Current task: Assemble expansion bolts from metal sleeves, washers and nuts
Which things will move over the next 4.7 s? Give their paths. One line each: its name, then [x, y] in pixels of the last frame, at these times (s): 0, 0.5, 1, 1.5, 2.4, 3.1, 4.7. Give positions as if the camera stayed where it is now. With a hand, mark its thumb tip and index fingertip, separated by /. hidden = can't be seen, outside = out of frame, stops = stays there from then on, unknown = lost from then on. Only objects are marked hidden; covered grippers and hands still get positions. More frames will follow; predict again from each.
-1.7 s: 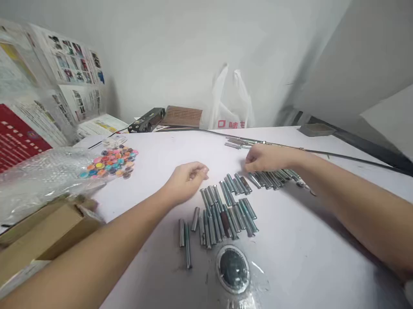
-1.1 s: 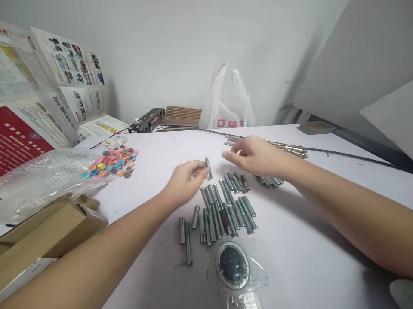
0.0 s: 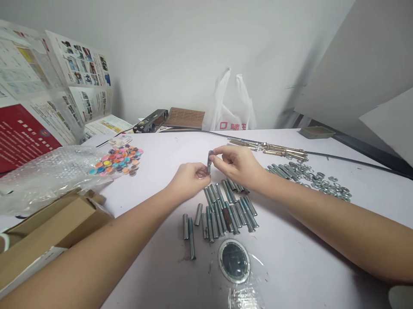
metal expansion sleeve: [210, 159] [211, 158] [209, 170] stops
left hand: [208, 178]/[209, 179] [208, 178]/[209, 179] [211, 178]/[211, 171] [215, 174]/[215, 171] [214, 175]/[212, 174] stops
right hand: [214, 158]/[210, 158] [214, 158]/[212, 159] [230, 161]/[221, 160] [208, 163]/[210, 166] [290, 161]/[308, 159] [296, 169]/[291, 168] unknown

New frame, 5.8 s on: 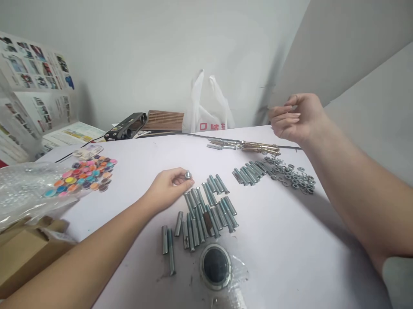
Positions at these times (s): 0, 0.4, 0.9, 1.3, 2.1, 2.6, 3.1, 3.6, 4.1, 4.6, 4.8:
small steel hex nut: hidden hidden hidden hidden [188, 171] [201, 173] [181, 173] [186, 174] [187, 176] stops
right hand: [280, 105]/[294, 109] [264, 137]/[277, 134] [271, 159]/[276, 155] [270, 155]/[272, 156] [188, 170]/[191, 178] [205, 179]/[201, 177] [184, 172]/[183, 166] [183, 188]/[180, 172] [195, 172]/[191, 175] [196, 176]/[188, 174] [209, 161]/[210, 181]

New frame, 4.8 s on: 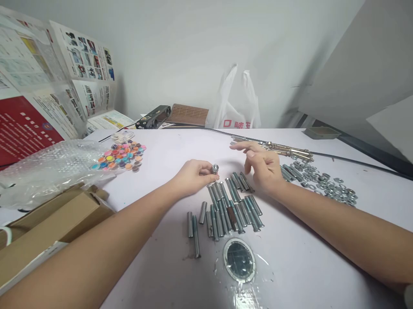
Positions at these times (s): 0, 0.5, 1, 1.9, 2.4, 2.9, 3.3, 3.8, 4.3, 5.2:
steel threaded bolt: [215, 169] [217, 171] [221, 165] [266, 145] hidden hidden hidden hidden hidden hidden
small steel hex nut: [216, 168] [218, 170] [227, 161] hidden hidden hidden hidden hidden hidden hidden
steel threaded bolt: hidden hidden hidden hidden hidden hidden hidden hidden [244, 175] [246, 162]
left hand: [219, 178]/[217, 179] [219, 177]/[218, 177] [216, 172]/[219, 172] [215, 167]/[215, 175] [216, 167]/[214, 175] [215, 169]/[214, 175] [215, 169]/[215, 175] [214, 170]/[215, 176] [213, 170]/[216, 176] [214, 166]/[216, 171]
right hand: [242, 156]/[239, 175] [223, 172]/[215, 168] [229, 165]/[227, 162] [265, 145]/[272, 152] [294, 141]/[306, 146] [290, 172]/[301, 164] [263, 174]/[287, 172] [255, 175]/[276, 177] [243, 175]/[267, 183] [246, 168]/[263, 171]

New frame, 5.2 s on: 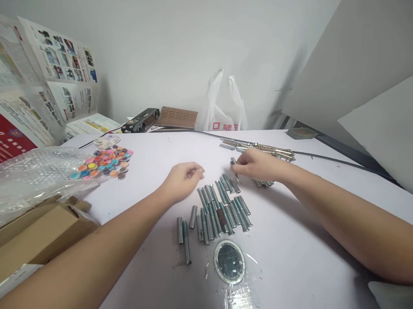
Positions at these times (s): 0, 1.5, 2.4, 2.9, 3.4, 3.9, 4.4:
steel threaded bolt: [234, 165] [206, 172] stops
metal expansion sleeve: hidden [215, 152] [218, 161] [206, 165] [214, 161] [223, 147] [227, 174]
left hand: [203, 170]/[205, 175] [207, 180]/[208, 182] [208, 180]/[207, 183] [207, 180]/[211, 179] [208, 181]/[210, 173] [211, 176]/[211, 173] [210, 175]/[210, 175]
right hand: [234, 171]/[250, 172] [209, 161]/[206, 163] [211, 167]/[206, 168] [207, 170]/[204, 168] [212, 165]/[207, 159] [223, 158]/[221, 160] [225, 181]/[221, 179]

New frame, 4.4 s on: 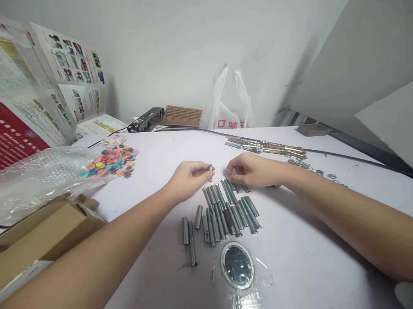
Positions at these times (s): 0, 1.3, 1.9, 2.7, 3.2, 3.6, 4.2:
metal expansion sleeve: [233, 173] [241, 185] [241, 185] hidden hidden hidden hidden
right hand: [231, 180]/[227, 178] [234, 180]/[228, 172] [234, 178]/[257, 181] [226, 189]/[247, 191] [225, 193]/[236, 196] [223, 193]/[241, 198] [228, 172]/[249, 182]

